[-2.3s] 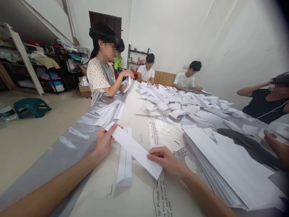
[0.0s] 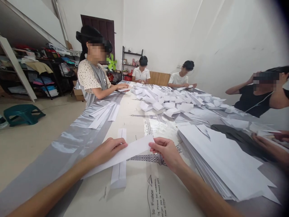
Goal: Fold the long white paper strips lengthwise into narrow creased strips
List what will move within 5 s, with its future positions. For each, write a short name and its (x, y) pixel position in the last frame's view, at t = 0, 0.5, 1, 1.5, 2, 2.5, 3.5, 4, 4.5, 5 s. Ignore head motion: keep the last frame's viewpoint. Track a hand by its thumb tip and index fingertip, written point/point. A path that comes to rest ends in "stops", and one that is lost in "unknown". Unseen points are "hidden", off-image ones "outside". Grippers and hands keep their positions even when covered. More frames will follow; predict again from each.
plain white paper strip: (123, 155) (123, 154) (125, 152) (131, 160) (134, 165) (142, 156) (141, 157) (138, 155) (138, 150) (137, 149)
folded white paper strip with center seam: (120, 165) (120, 165) (120, 165) (120, 165) (120, 165) (120, 165) (120, 160) (117, 150) (110, 142) (110, 142)
left hand: (126, 144)/(124, 152) (123, 146)/(115, 151) (123, 146)/(112, 150) (126, 153)/(117, 156) (131, 158)/(125, 161) (122, 141)/(120, 148) (130, 157)/(131, 152) (128, 151)/(129, 146) (120, 143)/(121, 142) (120, 143)/(121, 141)
right hand: (150, 144)/(149, 145) (148, 148)/(150, 155) (149, 150)/(152, 157) (147, 154)/(148, 160) (144, 160)/(141, 162) (150, 149)/(154, 158) (153, 157)/(137, 156) (147, 157)/(138, 157) (150, 155)/(146, 157) (156, 154)/(151, 154)

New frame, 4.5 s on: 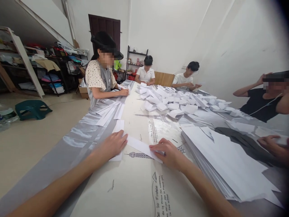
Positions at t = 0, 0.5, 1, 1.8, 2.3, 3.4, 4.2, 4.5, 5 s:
plain white paper strip: (142, 148) (142, 147) (143, 147) (151, 164) (150, 164) (143, 156) (144, 153) (144, 152) (145, 150)
folded white paper strip with center seam: (117, 139) (118, 138) (118, 138) (130, 150) (130, 150) (130, 151) (128, 156) stops
left hand: (126, 140)/(126, 139) (126, 140)/(127, 138) (126, 140)/(129, 137) (138, 154)/(141, 149) (138, 152)/(141, 149) (138, 153)/(140, 150) (140, 157)/(136, 151) (139, 154)/(133, 152) (139, 153)/(133, 151)
right hand: (154, 152)/(150, 155) (160, 152)/(155, 152) (160, 152)/(155, 153) (150, 154)/(139, 153) (150, 154)/(139, 152) (146, 162)/(144, 162) (151, 159)/(146, 156) (153, 162)/(147, 154) (156, 156)/(150, 154)

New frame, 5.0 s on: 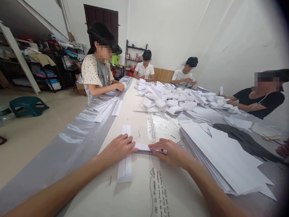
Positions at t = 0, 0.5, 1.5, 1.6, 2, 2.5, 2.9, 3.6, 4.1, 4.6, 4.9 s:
plain white paper strip: (143, 146) (144, 145) (148, 151) (148, 151) (147, 150) (138, 141) (139, 141) (137, 140) (138, 140) (139, 144) (141, 143)
left hand: (137, 149)/(131, 147) (130, 138)/(132, 141) (130, 140)/(130, 140) (132, 144)/(131, 144) (132, 152)/(136, 146) (133, 152)/(135, 147) (133, 151)/(136, 147) (132, 150)/(136, 146) (132, 150)/(136, 146) (132, 149)/(134, 147) (131, 144)/(131, 146)
right hand: (154, 152)/(148, 150) (158, 144)/(160, 152) (153, 146)/(160, 154) (153, 145)/(160, 154) (153, 146)/(158, 154) (153, 155)/(135, 151) (151, 154)/(137, 152) (144, 154)/(136, 149) (144, 155)/(136, 151) (146, 151)/(143, 154) (149, 148)/(149, 153)

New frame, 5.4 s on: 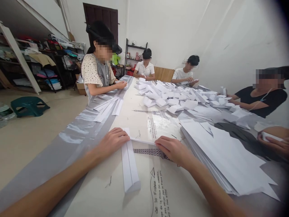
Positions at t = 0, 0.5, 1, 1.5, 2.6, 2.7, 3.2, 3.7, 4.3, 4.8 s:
plain white paper strip: (144, 142) (143, 142) (145, 139) (142, 139) (138, 156) (134, 158) (132, 152) (141, 164) (157, 172) (155, 173)
folded white paper strip with center seam: (129, 158) (129, 158) (129, 158) (129, 158) (129, 158) (129, 158) (129, 158) (129, 158) (125, 164) (126, 165)
left hand: (127, 138)/(128, 142) (126, 132)/(124, 138) (124, 132)/(120, 138) (122, 131)/(119, 138) (121, 150)/(117, 156) (123, 154)/(117, 160) (129, 149)/(120, 154) (139, 156)/(129, 167) (134, 157)/(145, 148) (138, 159)/(145, 148)
right hand: (159, 144)/(156, 148) (163, 138)/(161, 145) (169, 133)/(167, 137) (167, 134)/(167, 139) (164, 138)/(164, 146) (162, 140)/(163, 147) (165, 132)/(160, 138) (161, 133)/(160, 141) (153, 144)/(148, 136) (148, 149)/(146, 146)

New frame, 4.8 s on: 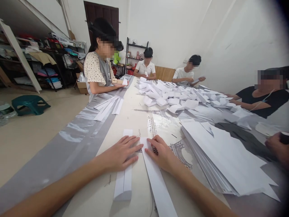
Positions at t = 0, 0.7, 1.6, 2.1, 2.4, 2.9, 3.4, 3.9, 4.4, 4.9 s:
plain white paper strip: (154, 172) (153, 160) (146, 155) (144, 152) (146, 156) (144, 158) (146, 158) (145, 156) (145, 157) (145, 155)
folded white paper strip with center seam: (125, 164) (126, 163) (124, 158) (128, 164) (128, 165) (127, 165) (130, 164) stops
left hand: (137, 158)/(144, 147) (135, 149)/(136, 142) (132, 146)/(134, 140) (138, 156)/(140, 144) (137, 153)/(139, 142) (140, 156)/(139, 141) (143, 159)/(139, 143) (143, 158)/(138, 142) (142, 156)/(139, 142) (142, 156)/(140, 140)
right hand: (148, 148)/(146, 145) (147, 152)/(145, 148) (147, 153)/(142, 144) (148, 153)/(140, 144) (148, 148)/(146, 141) (143, 151)/(141, 138) (147, 149)/(142, 139) (148, 159)/(143, 145) (141, 161)/(138, 143) (141, 154)/(141, 138)

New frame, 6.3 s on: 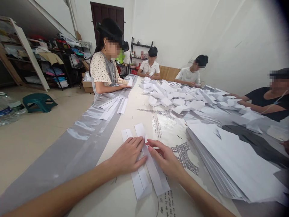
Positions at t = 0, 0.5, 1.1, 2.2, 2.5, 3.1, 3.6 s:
left hand: (148, 157)/(149, 144) (140, 148)/(143, 146) (140, 148)/(145, 142) (136, 146)/(142, 141) (136, 145)/(140, 140) (137, 146)/(140, 141) (136, 144)/(138, 144)
right hand: (150, 148)/(147, 142) (148, 150)/(140, 144) (149, 150)/(141, 141) (146, 159)/(137, 147) (146, 159)/(138, 147) (146, 159)/(137, 148) (147, 160)/(139, 145)

